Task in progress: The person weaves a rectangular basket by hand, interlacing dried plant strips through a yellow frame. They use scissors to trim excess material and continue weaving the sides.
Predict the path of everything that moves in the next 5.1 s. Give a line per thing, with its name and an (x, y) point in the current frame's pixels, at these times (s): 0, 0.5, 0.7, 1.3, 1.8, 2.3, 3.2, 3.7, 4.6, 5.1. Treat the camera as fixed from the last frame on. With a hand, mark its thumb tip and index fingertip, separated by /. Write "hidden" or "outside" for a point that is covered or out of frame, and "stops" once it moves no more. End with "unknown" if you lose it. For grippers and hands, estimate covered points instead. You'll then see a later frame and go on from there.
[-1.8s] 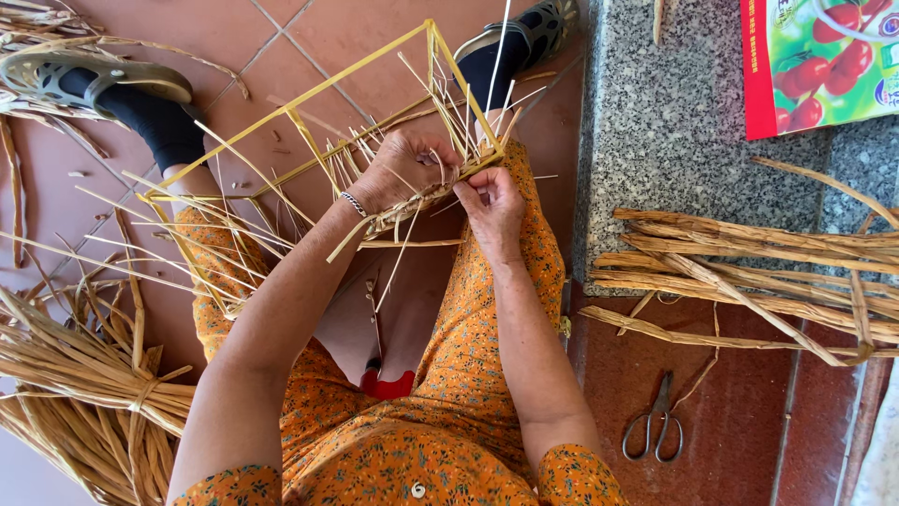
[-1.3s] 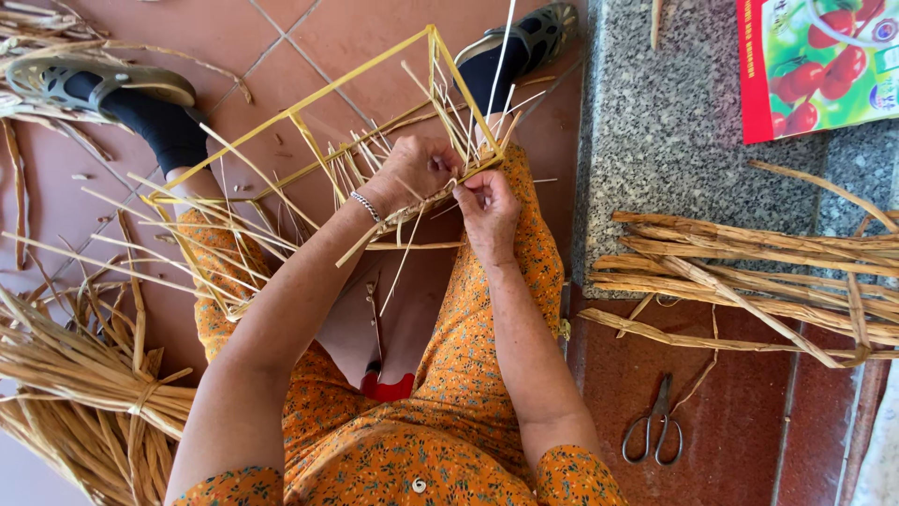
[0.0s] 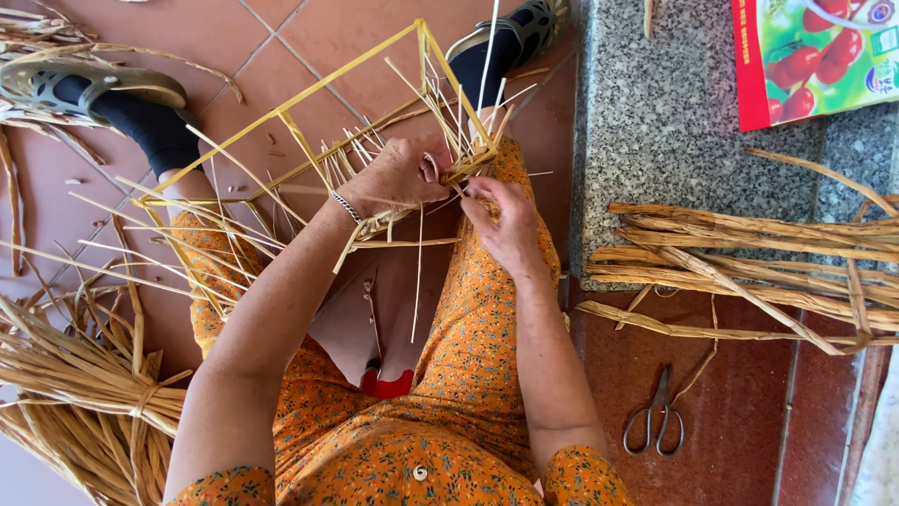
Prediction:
left hand: (443, 192)/(443, 171) (444, 191)/(441, 182) (439, 176)/(448, 168) (442, 147)/(424, 99) (420, 152)/(432, 139) (445, 168)/(449, 161) (453, 169)/(452, 160) (446, 167)/(456, 163) (447, 162)/(455, 159) (446, 169)/(448, 165)
right hand: (462, 200)/(468, 187) (473, 185)/(471, 188) (460, 176)/(456, 166) (454, 177)/(467, 171) (452, 173)/(465, 174) (447, 173)/(464, 173) (449, 172)/(461, 170) (447, 177)/(458, 169) (451, 180)/(462, 174) (487, 186)/(489, 189)

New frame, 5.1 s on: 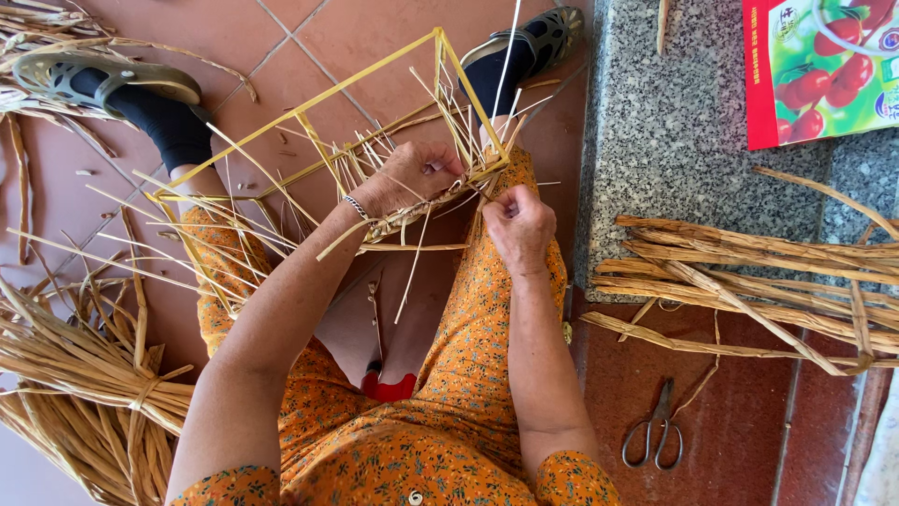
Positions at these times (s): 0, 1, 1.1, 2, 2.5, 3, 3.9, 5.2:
left hand: (460, 179)/(461, 174) (468, 165)/(465, 154) (466, 163)/(450, 131) (471, 171)/(474, 163) (470, 168)/(466, 158) (477, 175)/(480, 158) (473, 191)/(467, 176) (255, 284)/(237, 276)
right hand: (498, 196)/(500, 199) (483, 177)/(493, 174) (481, 179)/(492, 176) (475, 176)/(487, 176) (473, 174)/(488, 175) (476, 177)/(486, 175) (486, 194)/(492, 197) (410, 250)/(408, 228)

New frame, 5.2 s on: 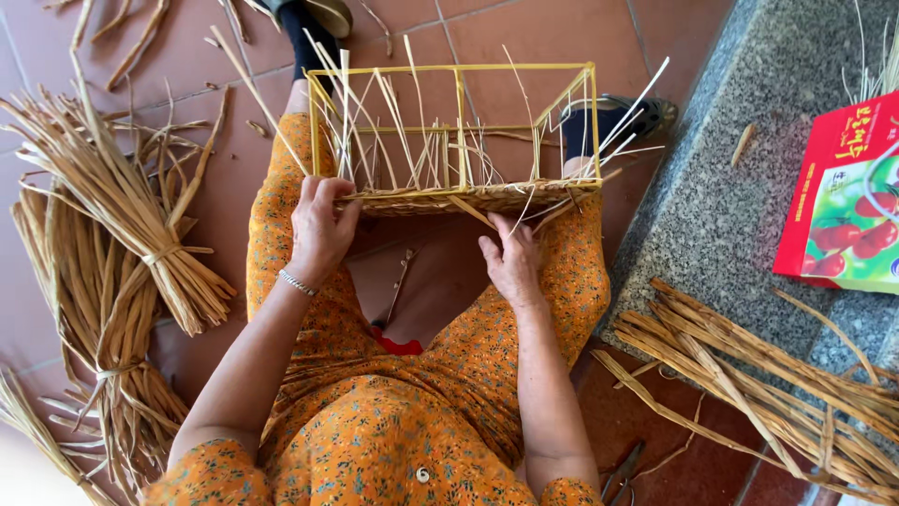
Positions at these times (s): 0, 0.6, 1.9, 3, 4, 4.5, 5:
yellow basket frame with partial weaving: (454, 141) (454, 135) (458, 116) (465, 123) stops
long dried plant strip: (475, 212) (518, 256) (510, 270) (447, 235) (475, 188) (492, 201) (511, 188)
left hand: (358, 202)/(349, 188) (345, 195)/(343, 189) (385, 226)/(387, 217) (451, 177)/(453, 169) (462, 186)/(460, 176) (460, 187)/(464, 175) (459, 185)/(455, 176)
right hand: (486, 236)/(494, 216) (575, 300)/(560, 285) (525, 281)/(510, 264) (476, 207)/(479, 206) (461, 197)/(474, 205) (462, 196)/(475, 202) (462, 195)/(472, 192)

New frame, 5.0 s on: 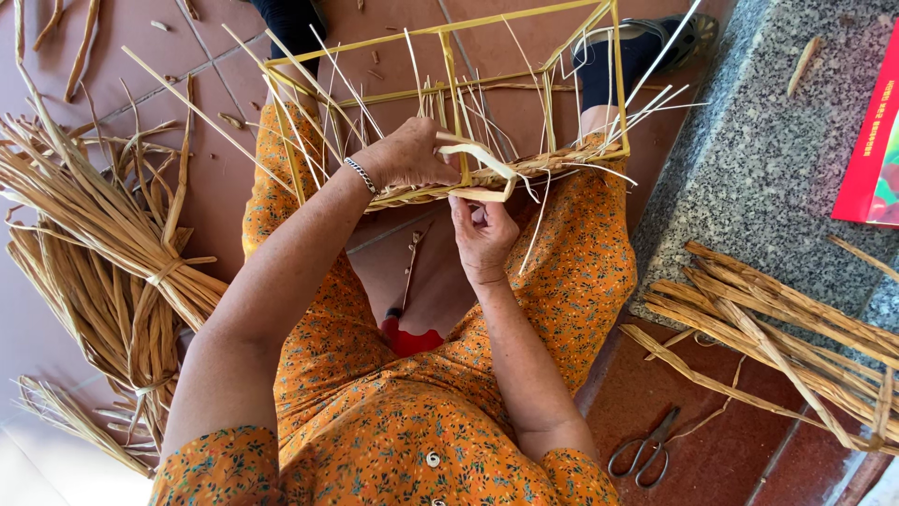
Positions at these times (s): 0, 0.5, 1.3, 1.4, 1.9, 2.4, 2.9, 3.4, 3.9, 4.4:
long dried plant strip: (511, 177) (536, 178) (523, 167) (511, 163) (534, 172) (510, 161) (527, 166) (500, 174) (502, 180) (508, 159)
left hand: (451, 181)/(447, 169) (452, 179)/(453, 174) (454, 177)/(456, 168) (459, 179)/(461, 173) (453, 175)/(444, 166) (461, 176)/(462, 167) (456, 178)/(446, 167) (461, 176)/(466, 160) (462, 175)/(466, 169) (459, 173)/(456, 171)

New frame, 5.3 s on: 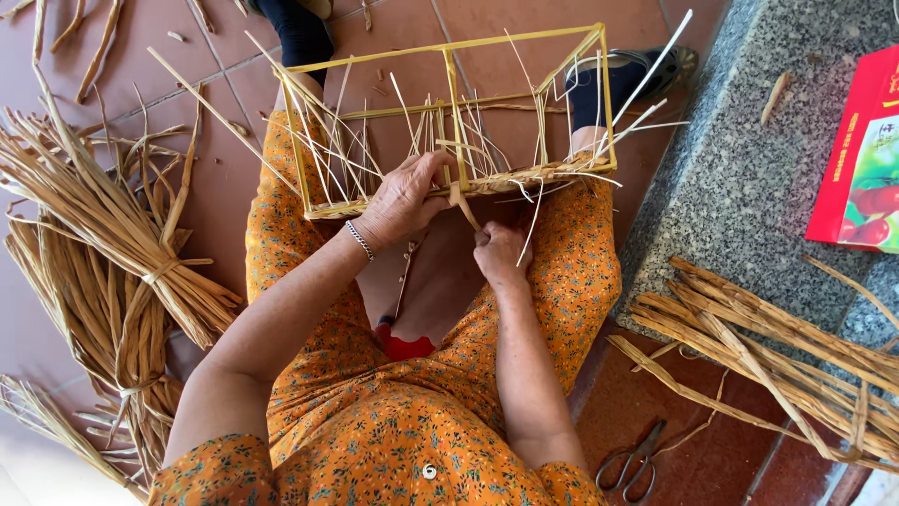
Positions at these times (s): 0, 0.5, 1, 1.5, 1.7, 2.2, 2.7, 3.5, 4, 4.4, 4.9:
long dried plant strip: (472, 221) (471, 213) (489, 222) (488, 237) (471, 199) (465, 140) (470, 76) (395, 133) (392, 195) (342, 163) (296, 150)
left hand: (447, 205)/(451, 161) (450, 205)/(438, 183) (452, 195)/(446, 186) (469, 189)/(458, 178) (466, 187)/(451, 182) (459, 160)/(462, 148) (448, 170)/(448, 165) (391, 119)/(414, 134) (383, 201)/(383, 237) (351, 175)/(370, 198) (192, 129)/(204, 109)
right hand: (477, 232)/(474, 238) (465, 205)/(474, 211) (495, 223)/(496, 233) (484, 217)/(494, 182) (480, 193)/(501, 159) (468, 185)/(476, 155) (454, 185)/(467, 165) (459, 187)/(467, 156) (459, 190)/(457, 173) (461, 185)/(459, 171) (461, 191)/(465, 186)

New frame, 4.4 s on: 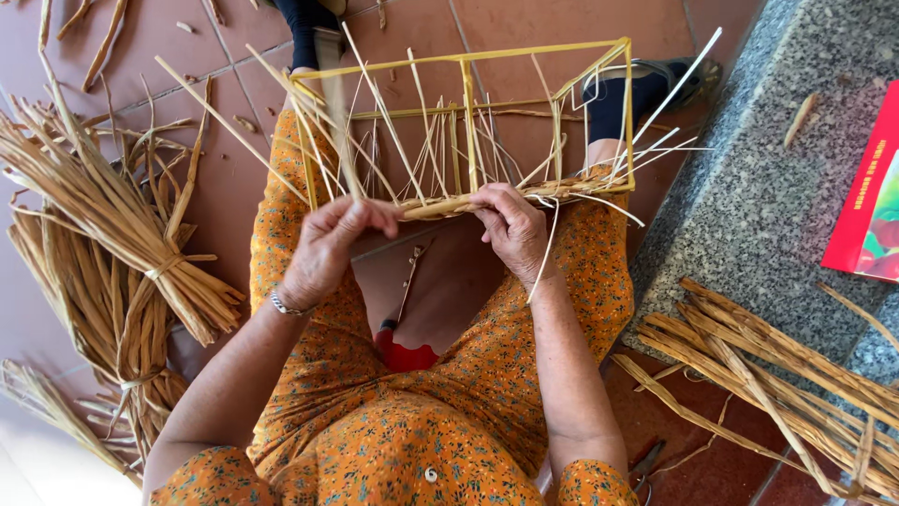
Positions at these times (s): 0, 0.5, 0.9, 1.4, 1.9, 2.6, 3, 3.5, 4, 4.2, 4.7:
long dried plant strip: (354, 190) (309, 180) (418, 195) (375, 149) (377, 116) (424, 125) (401, 118) (411, 246) (455, 235) (434, 222) (414, 254)
left hand: (363, 205)/(381, 227) (205, 164)/(218, 145) (419, 212)/(416, 199) (433, 199)/(421, 195) (435, 191)/(426, 192) (455, 198)/(448, 191) (456, 178)/(439, 175) (447, 177)/(441, 188) (458, 195)/(466, 190) (455, 202)/(464, 197) (457, 203)/(461, 196)
right hand: (473, 212)/(472, 199) (473, 219)/(477, 215) (451, 217)/(460, 222) (456, 218)/(466, 219) (450, 213)/(463, 219) (449, 219)/(462, 210) (428, 214)/(435, 206) (448, 246)/(454, 230) (464, 215)/(475, 217) stops

